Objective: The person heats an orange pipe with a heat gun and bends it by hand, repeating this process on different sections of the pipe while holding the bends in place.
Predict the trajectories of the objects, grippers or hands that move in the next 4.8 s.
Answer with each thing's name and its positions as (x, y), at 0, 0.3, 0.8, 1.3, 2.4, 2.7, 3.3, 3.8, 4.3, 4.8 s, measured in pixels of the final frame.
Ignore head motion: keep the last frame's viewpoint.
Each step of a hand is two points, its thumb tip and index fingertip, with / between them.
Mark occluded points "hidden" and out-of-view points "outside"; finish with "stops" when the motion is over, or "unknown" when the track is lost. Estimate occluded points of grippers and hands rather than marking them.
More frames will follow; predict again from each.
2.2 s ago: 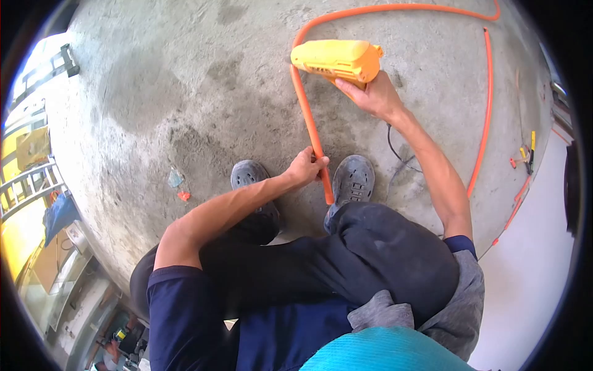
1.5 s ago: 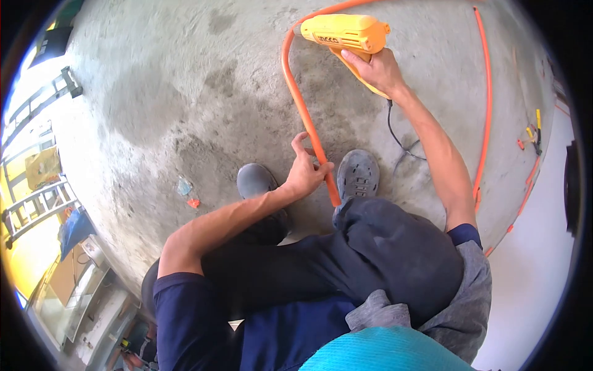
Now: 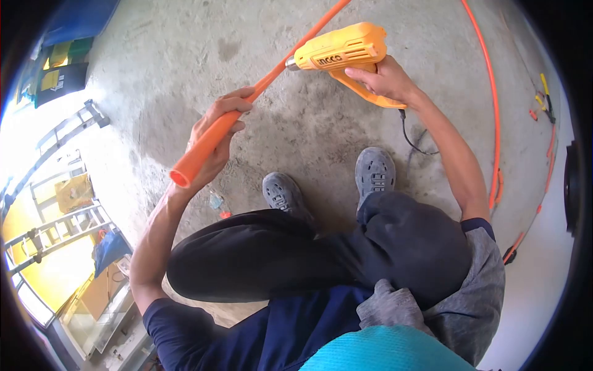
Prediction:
yellow heat gun: (345, 48) (362, 41) (377, 32) (349, 62) (361, 34) (349, 50) (370, 47) (404, 20) (392, 46) (371, 79)
long bent orange pipe: (295, 49) (298, 62) (305, 54) (284, 68) (276, 54) (269, 65) (285, 53) (298, 31) (302, 34) (321, 29)
left hand: (232, 120)/(249, 104) (228, 115)/(242, 100) (229, 109)/(240, 98) (224, 103)/(233, 93) (216, 118)/(221, 107) (213, 108)/(216, 98) (190, 70)/(202, 63) (120, 35)/(141, 22) (121, 39)/(139, 29) (133, 46)/(149, 41)
right hand: (348, 69)/(348, 59) (364, 64)/(364, 51) (374, 51)/(379, 43) (352, 81)/(353, 67) (361, 49)/(362, 42) (352, 68)/(352, 60) (374, 69)/(378, 73) (399, 36)/(404, 43) (392, 65)/(393, 66) (377, 108)/(376, 93)

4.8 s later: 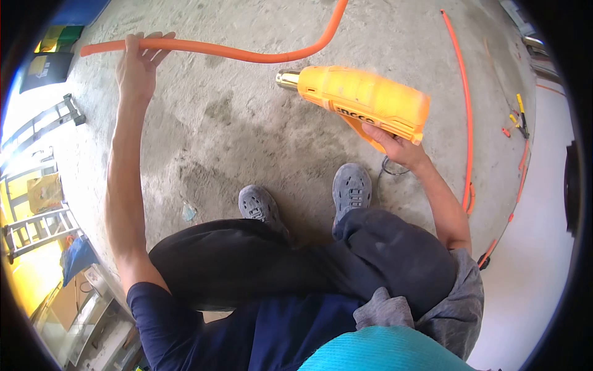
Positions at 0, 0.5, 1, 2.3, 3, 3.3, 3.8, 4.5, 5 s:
yellow heat gun: (363, 98) (409, 69) (412, 35) (407, 40) (395, 70) (369, 88) (390, 72) (383, 66) (366, 65)
long bent orange pipe: (319, 45) (320, 42) (316, 40) (318, 44) (315, 38) (317, 39) (321, 51) (311, 57) (301, 62)
left hand: (131, 35)/(148, 33) (140, 47)/(154, 44) (163, 50)/(176, 48) (191, 57)/(199, 59) (194, 59)/(201, 61) (195, 59)/(202, 62) (190, 52)/(201, 55) (212, 47)/(217, 47) (245, 66)/(244, 58)
right hand: (367, 126)/(367, 111) (407, 89)/(406, 85) (408, 50)/(407, 54) (403, 54)/(403, 56) (392, 87)/(389, 84) (365, 112)/(366, 104) (388, 89)/(388, 88) (381, 82)/(382, 72) (366, 82)/(368, 72)

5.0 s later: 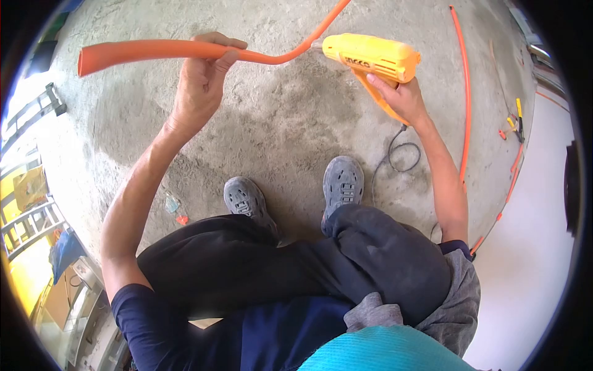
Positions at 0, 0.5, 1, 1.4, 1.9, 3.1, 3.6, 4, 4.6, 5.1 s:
yellow heat gun: (372, 56) (381, 37) (344, 57) (356, 48) (363, 28) (352, 17) (313, 46) (360, 16) (357, 25) (360, 28)
long bent orange pipe: (301, 48) (292, 42) (284, 45) (282, 37) (273, 25) (277, 33) (277, 26) (277, 31) (278, 32) (281, 35)
left hand: (234, 50)/(233, 41) (274, 95)/(276, 81) (286, 119)/(294, 106) (287, 132)/(301, 124) (295, 127)/(301, 116) (299, 111)/(292, 112) (284, 94)/(295, 104) (280, 97)/(289, 108) (278, 95)/(284, 104) (285, 98)/(289, 105)
right hand: (371, 75)/(373, 63) (377, 53)/(380, 46) (343, 77)/(344, 64) (352, 64)/(353, 56) (354, 44)/(358, 39) (349, 31)/(355, 25) (317, 66)/(318, 53) (355, 30)/(361, 31) (350, 40)/(355, 34) (356, 42)/(359, 39)

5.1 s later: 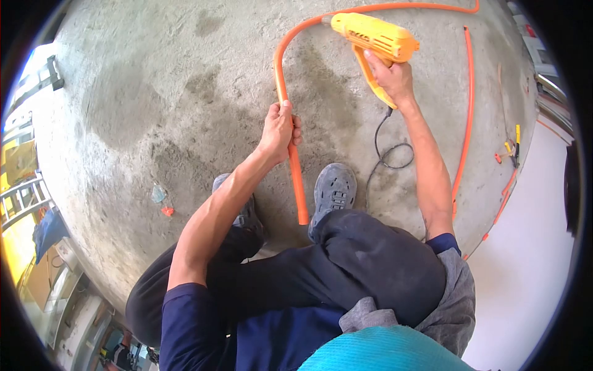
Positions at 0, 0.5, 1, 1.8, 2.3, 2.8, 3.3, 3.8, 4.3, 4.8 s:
yellow heat gun: (375, 36) (382, 39) (375, 42) (361, 48) (355, 71) (382, 50) (406, 49) (373, 64) (398, 42) (358, 41)
long bent orange pipe: (293, 32) (298, 30) (300, 30) (298, 44) (301, 40) (310, 33) (314, 35) (312, 42) (301, 19) (304, 11)
left hand: (288, 98)/(291, 106) (290, 98)/(294, 106) (291, 98)/(299, 105) (301, 108)/(305, 113) (301, 106)/(299, 111) (303, 108)/(300, 114) (306, 114)/(285, 93) (306, 114)/(290, 87) (272, 74)/(279, 67) (268, 82)/(282, 60)
right hand: (369, 50)/(372, 47) (374, 51)/(377, 53) (365, 57)/(369, 54) (359, 64)/(360, 58) (356, 89)/(356, 75) (376, 63)/(379, 64) (398, 58)/(398, 62) (370, 80)/(371, 71) (387, 53)/(388, 49) (355, 59)/(353, 48)

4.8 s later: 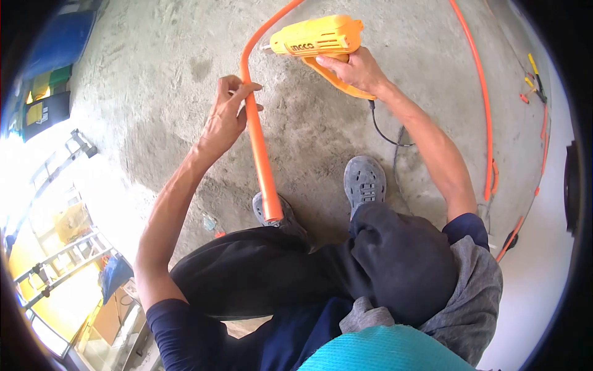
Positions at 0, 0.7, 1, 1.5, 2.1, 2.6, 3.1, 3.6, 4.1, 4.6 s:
yellow heat gun: (318, 38) (366, 28) (338, 45) (369, 19) (342, 43) outside hidden hidden outside outside
long bent orange pipe: (257, 36) (276, 22) (277, 39) (287, 44) (281, 56) outside outside outside (229, 21) (281, 29)
left hand: (256, 109)/(259, 86) (251, 100)/(255, 79) (275, 125)/(281, 112) (317, 131)/(322, 124) (290, 116)/(290, 118) (239, 95)/(236, 90) (173, 61)/(167, 49) (162, 57)/(157, 44) (166, 60)/(163, 52) (196, 62)/(194, 51)
right hand: (320, 57)/(319, 46) (368, 45)/(368, 35) (347, 63)/(346, 52) (365, 33)/(372, 39) (343, 63)/(345, 53) outside unknown

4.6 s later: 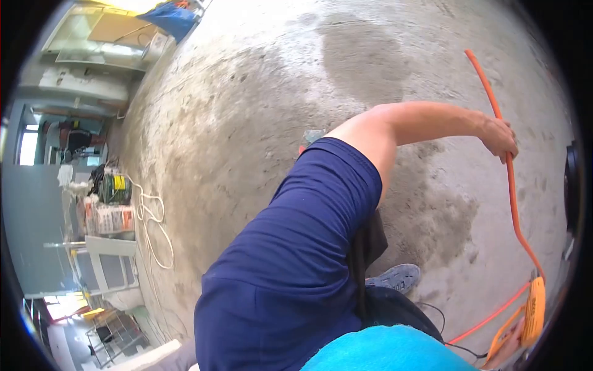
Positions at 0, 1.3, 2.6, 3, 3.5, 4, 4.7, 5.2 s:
yellow heat gun: (533, 311) (526, 304) (507, 286) (493, 260) (501, 276) (509, 271) (513, 261) (501, 271)
long bent orange pipe: (518, 232) (497, 221) (495, 230) (475, 211) (488, 234) (495, 232) (489, 227) (482, 233)
left hand: (503, 161)/(507, 157) (489, 164)/(491, 160) (482, 170)/(485, 163) (473, 179)/(473, 172) (482, 180)/(482, 176) (486, 179)/(485, 180) (479, 185)/(481, 178) (480, 189)/(484, 182)
right hand: (527, 315)/(520, 323) (520, 291)/(520, 288) (498, 289)/(503, 289) (482, 268)/(488, 262) (492, 282)/(493, 282) (499, 278)/(503, 277) (501, 268)/(501, 266) (490, 280)/(494, 274)

